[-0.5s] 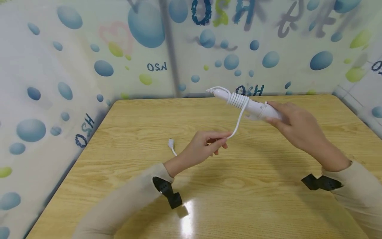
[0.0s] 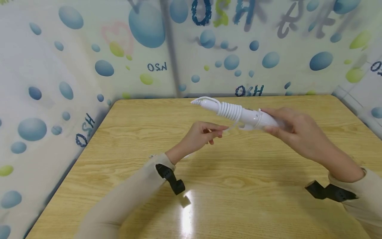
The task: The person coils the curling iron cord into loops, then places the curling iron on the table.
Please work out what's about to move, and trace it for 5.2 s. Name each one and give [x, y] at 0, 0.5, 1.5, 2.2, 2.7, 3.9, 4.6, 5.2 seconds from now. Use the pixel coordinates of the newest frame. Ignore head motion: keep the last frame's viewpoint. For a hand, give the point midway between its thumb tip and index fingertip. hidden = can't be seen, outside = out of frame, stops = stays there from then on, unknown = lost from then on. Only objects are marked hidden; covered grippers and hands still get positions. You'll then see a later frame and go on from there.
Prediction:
white curling iron with cord: [248, 116] [245, 131] [241, 157] [243, 130] [256, 110] [241, 151] [238, 160] [240, 138]
right hand: [260, 119] [258, 130] [250, 150] [252, 130] [265, 114] [253, 145] [247, 153] [245, 136]

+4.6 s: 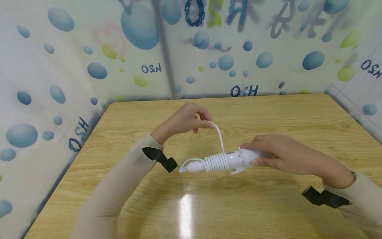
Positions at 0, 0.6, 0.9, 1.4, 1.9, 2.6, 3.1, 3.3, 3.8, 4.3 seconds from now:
white curling iron with cord: [234, 161] [235, 139] [238, 124] [243, 114] [237, 129] [229, 150] [226, 148] [226, 150] [227, 150] [229, 144]
left hand: [209, 127] [222, 130] [223, 130] [217, 133] [210, 138] [210, 140] [211, 135] [214, 136] [219, 135] [211, 132]
right hand: [242, 154] [240, 137] [244, 124] [250, 115] [247, 129] [236, 147] [231, 145] [230, 147] [233, 146] [234, 141]

